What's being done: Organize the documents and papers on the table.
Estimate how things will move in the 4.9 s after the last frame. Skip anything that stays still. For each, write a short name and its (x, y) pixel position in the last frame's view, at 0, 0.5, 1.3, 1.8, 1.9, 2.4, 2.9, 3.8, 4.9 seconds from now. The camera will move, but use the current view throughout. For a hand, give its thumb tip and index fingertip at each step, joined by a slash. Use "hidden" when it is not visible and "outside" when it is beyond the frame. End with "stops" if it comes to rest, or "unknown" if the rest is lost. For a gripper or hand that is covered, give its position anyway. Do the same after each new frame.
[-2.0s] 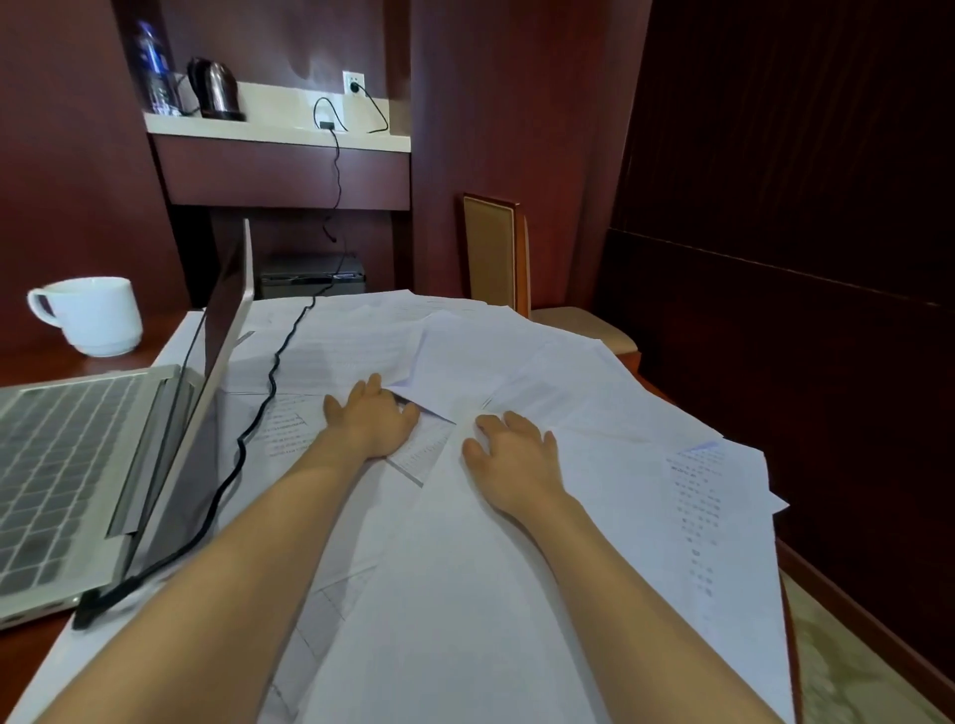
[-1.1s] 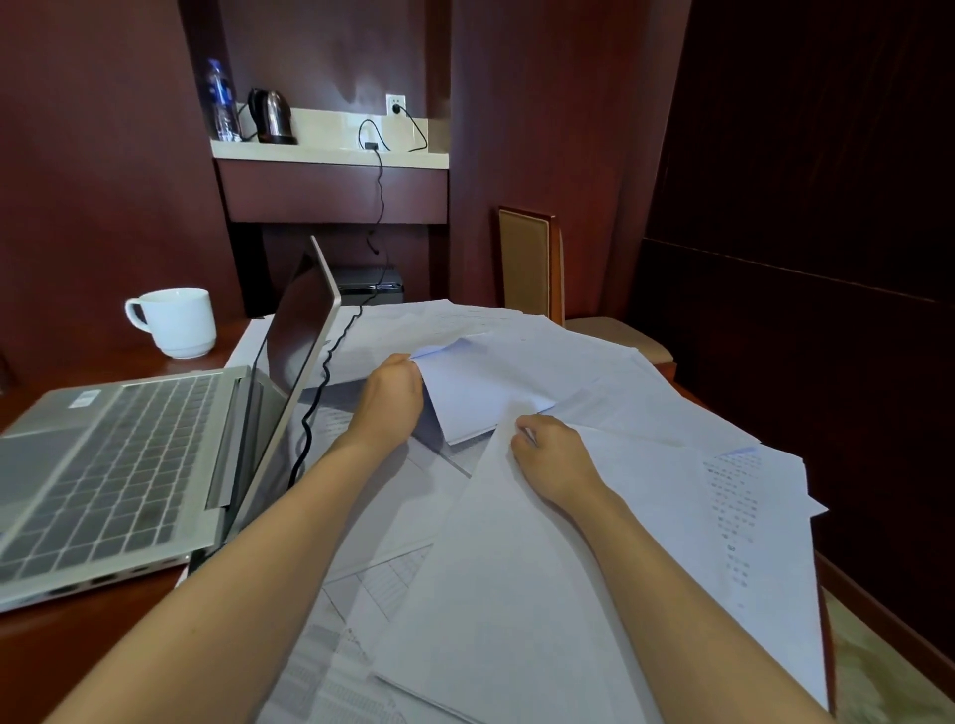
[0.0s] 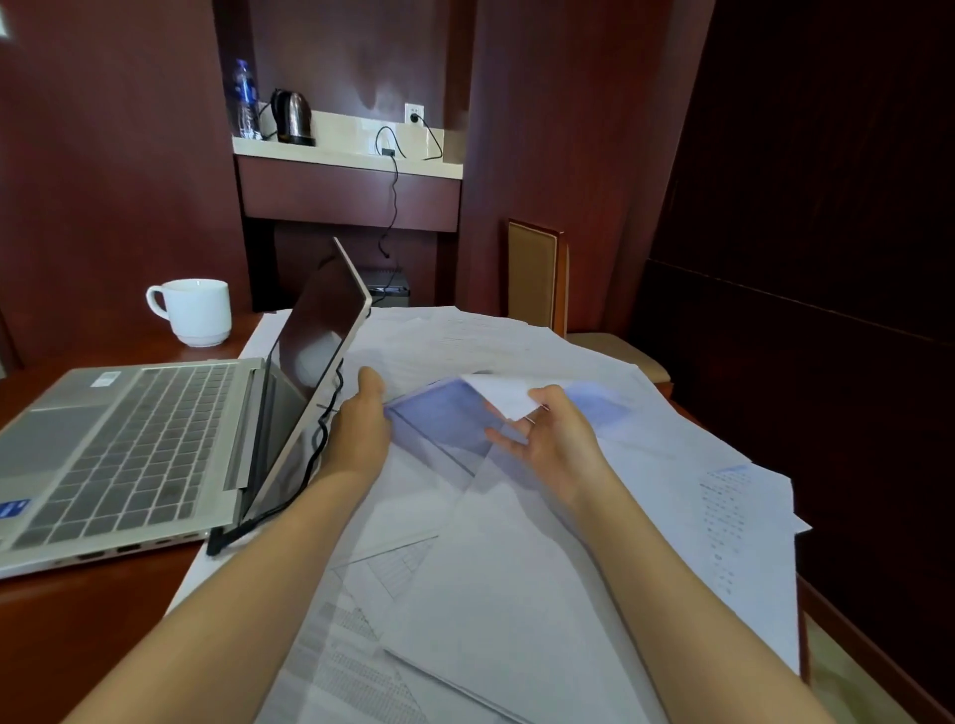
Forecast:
stack of printed spreadsheet pages: (485, 400) (477, 416) (450, 435) (412, 385) (416, 381) (412, 374) (455, 374) (472, 420) (524, 497)
left hand: (380, 413)/(383, 403) (349, 400)/(357, 408) (375, 408)/(365, 410) (366, 461)/(379, 457) (323, 488)/(314, 501) (328, 457)/(339, 429) (347, 449)/(357, 422) (391, 466)/(399, 461) (479, 470)/(499, 491)
right hand: (521, 398)/(506, 390) (553, 454)/(550, 454) (507, 403)/(509, 438) (425, 426)/(417, 427) (428, 427)/(416, 428) (408, 435)/(391, 435) (499, 429)/(480, 430) (517, 468)/(509, 453) (561, 501)/(551, 543)

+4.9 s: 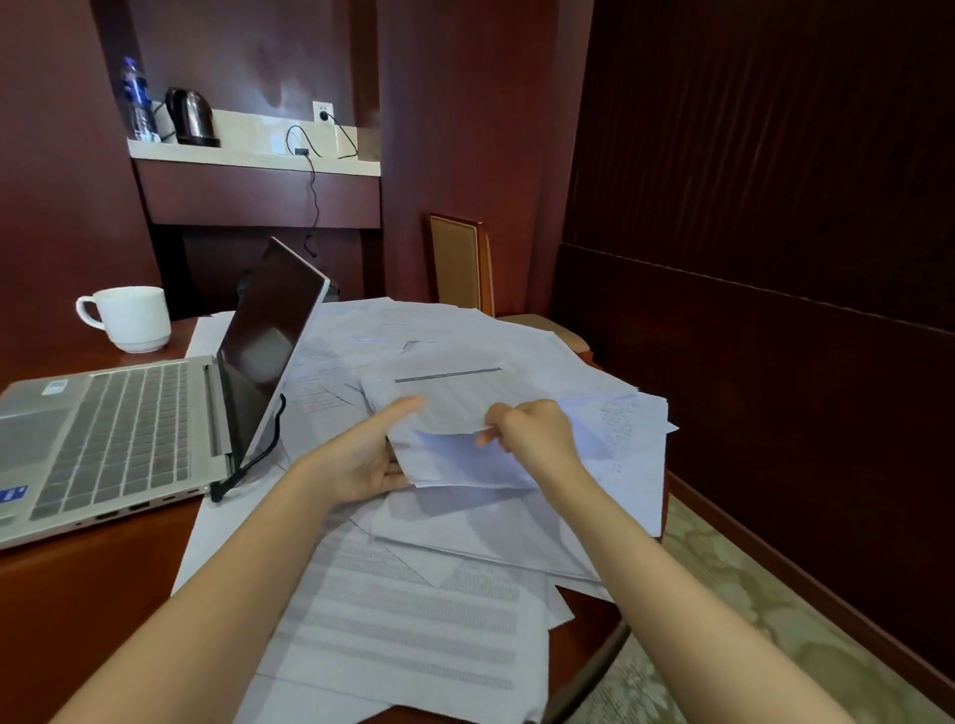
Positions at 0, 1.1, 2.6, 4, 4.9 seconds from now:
stack of printed spreadsheet pages: (466, 421) (509, 468) (504, 326) (449, 391) (449, 564)
left hand: (429, 409)/(447, 423) (439, 449)/(433, 440) (441, 244)/(408, 228) (344, 360)/(323, 340) (317, 478)/(345, 455)
right hand: (493, 419)/(487, 444) (569, 437)/(586, 426) (584, 282)/(596, 276) (572, 358)/(569, 334) (537, 484)/(535, 475)

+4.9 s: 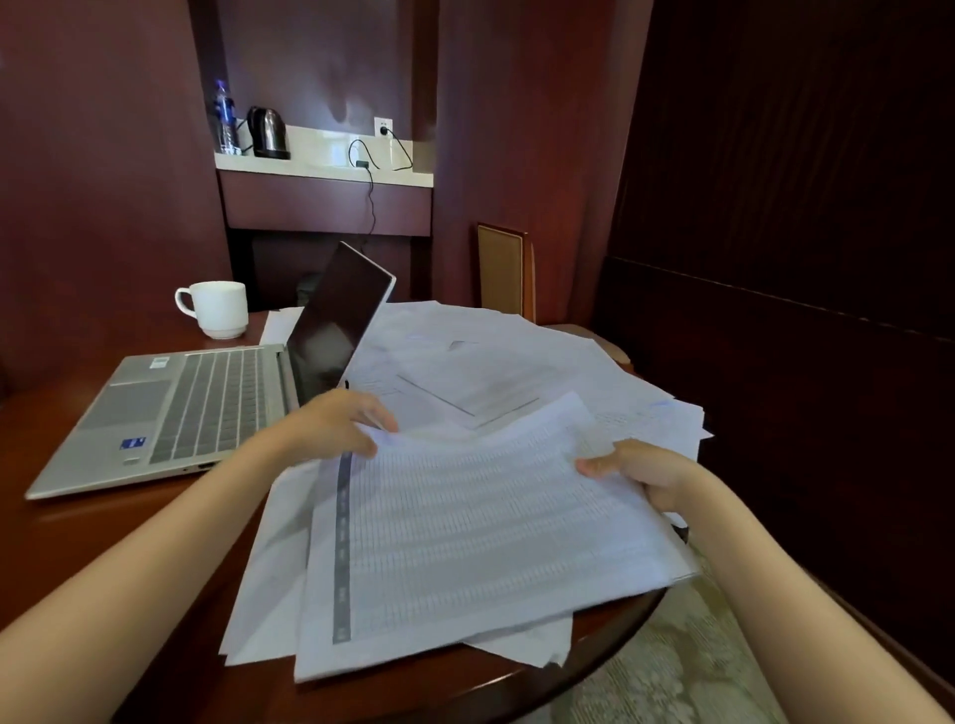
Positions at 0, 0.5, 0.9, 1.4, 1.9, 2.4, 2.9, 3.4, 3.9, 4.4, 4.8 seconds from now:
stack of printed spreadsheet pages: (485, 537) (479, 548) (460, 530) stops
thin bunch of printed table sheets: (480, 379) (480, 379) (478, 375) (470, 374) (467, 369) (463, 382) (459, 394) (472, 308) (469, 300) (473, 285) (476, 287)
left hand: (374, 450)/(399, 432) (438, 416)/(445, 405) (440, 416)/(429, 396) (429, 414)/(414, 396) (405, 386)/(377, 371) (408, 409)/(386, 393) (408, 407)/(399, 407) (402, 357)/(397, 331) (387, 329)/(384, 330) (402, 358)/(403, 331) (398, 349)/(405, 328)
right hand: (570, 472)/(568, 465) (563, 421)/(572, 399) (511, 396)/(520, 395) (490, 404)/(498, 405) (524, 392)/(525, 390) (531, 379)/(518, 367) (529, 404)/(526, 410) (529, 351)/(525, 353) (518, 328)/(518, 328) (520, 329)/(525, 315) (529, 324)/(525, 312)

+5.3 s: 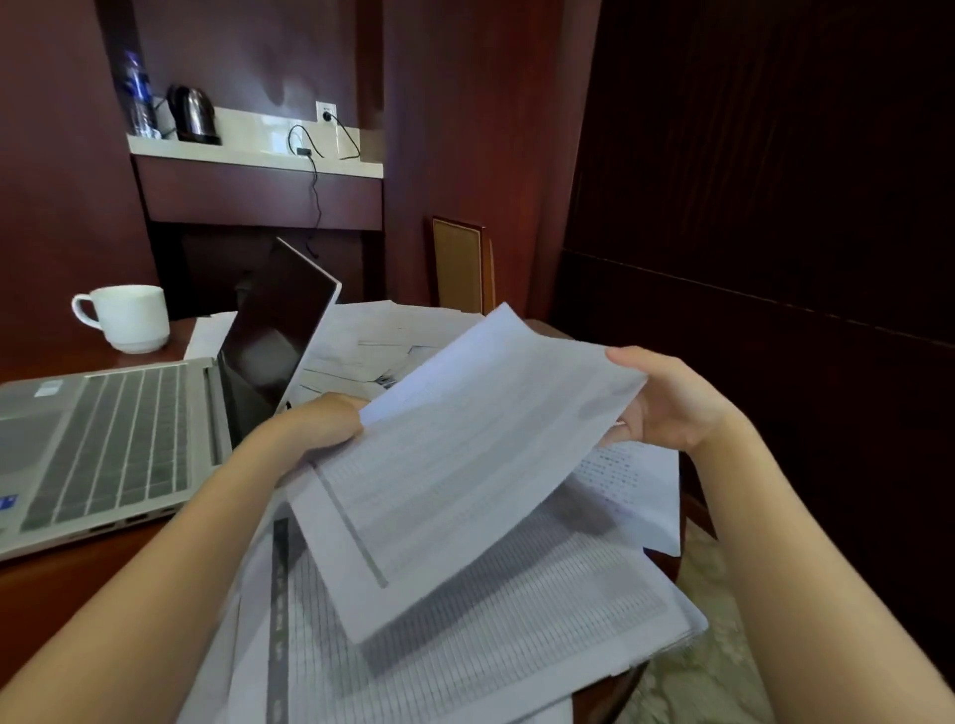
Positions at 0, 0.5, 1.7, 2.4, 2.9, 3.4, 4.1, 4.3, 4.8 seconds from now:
thin bunch of printed table sheets: (455, 455) (450, 567) (405, 633) (431, 544) stops
sheets with a row of photos: (410, 355) (410, 355) (410, 355) (423, 376) (416, 331) (478, 382) (501, 364) (507, 357) (453, 297)
left hand: (351, 429)/(385, 427) (347, 460)/(367, 469) (406, 463)/(404, 456) (421, 435)/(399, 414) (374, 384)/(388, 348) (422, 368)/(440, 333) (433, 441)/(457, 417) (437, 416)/(460, 415) (381, 343)/(396, 348)
right hand: (602, 355)/(553, 359) (565, 436)/(556, 456) (543, 437)/(556, 432) (533, 400)/(532, 407) (486, 388)/(485, 398) (411, 422)/(410, 448) (443, 370)/(451, 391) (451, 362)/(461, 383) (510, 339)/(523, 360)

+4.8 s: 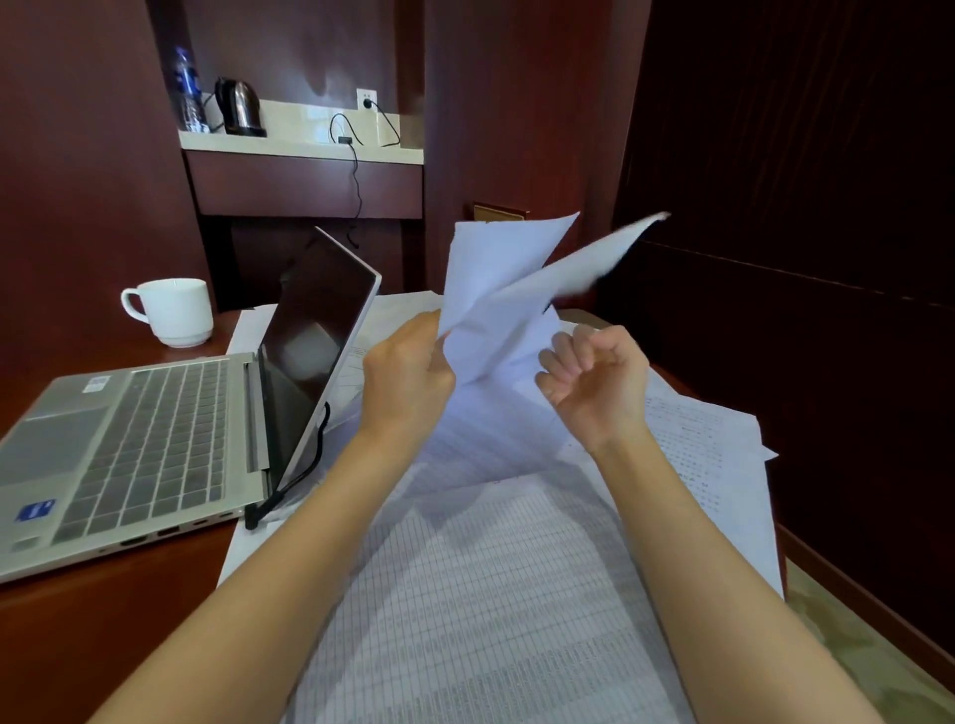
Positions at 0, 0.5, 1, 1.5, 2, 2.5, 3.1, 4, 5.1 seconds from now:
sheets with a row of photos: (515, 291) (535, 257) (506, 307) (523, 335) (550, 340) (510, 347) (516, 430) (541, 352) (534, 501)
left hand: (426, 342)/(442, 348) (474, 340)/(521, 294) (504, 342)/(529, 290) (489, 316)/(468, 275) (455, 359)/(455, 355) (413, 352)/(388, 319) (409, 424)/(394, 428) (445, 331)/(427, 306) (501, 395)/(479, 360)
right hand: (578, 340)/(591, 363) (556, 301)/(528, 286) (505, 364)/(491, 332) (527, 348)/(524, 328) (583, 346)/(579, 322) (615, 379)/(630, 369) (632, 435)/(651, 430) (653, 349)/(672, 359) (701, 466)/(685, 469)

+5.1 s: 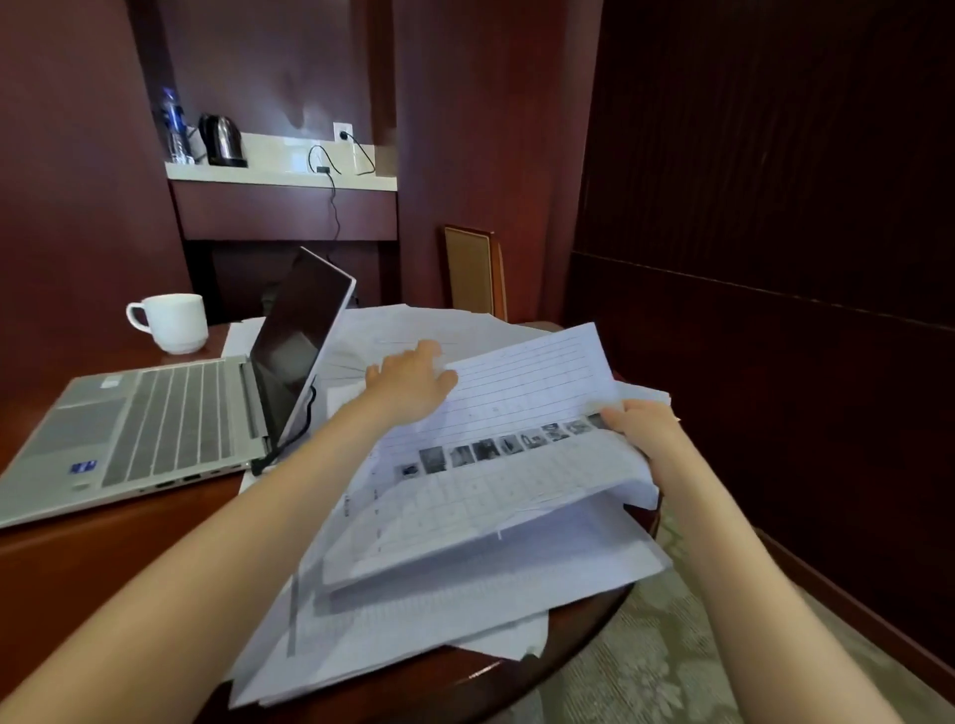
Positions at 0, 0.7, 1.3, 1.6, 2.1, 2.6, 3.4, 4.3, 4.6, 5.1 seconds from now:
sheets with a row of photos: (480, 455) (457, 539) (459, 538) (428, 543) (420, 542) (449, 531) stops
bunch of printed and handwritten sheets: hidden (539, 396) (539, 396) (519, 384) (492, 388) (597, 407) (582, 420) (618, 373) (621, 299) (575, 311)
left hand: (450, 369)/(434, 346) (448, 424)/(436, 434) (442, 403)/(419, 448) (406, 403)/(383, 450) (393, 410)/(375, 446) (469, 420)/(463, 416) (491, 415)/(486, 417) (538, 411)/(507, 390) (550, 327)/(539, 323) (505, 276)/(486, 274)
right hand: (601, 418)/(591, 422) (623, 456)/(666, 447) (615, 428)/(623, 397) (543, 426)/(561, 421) (557, 418)/(576, 429) (677, 438)/(679, 444) (632, 434)/(650, 436) (688, 396)/(684, 391) (679, 343)/(681, 330) (628, 327)/(643, 314)

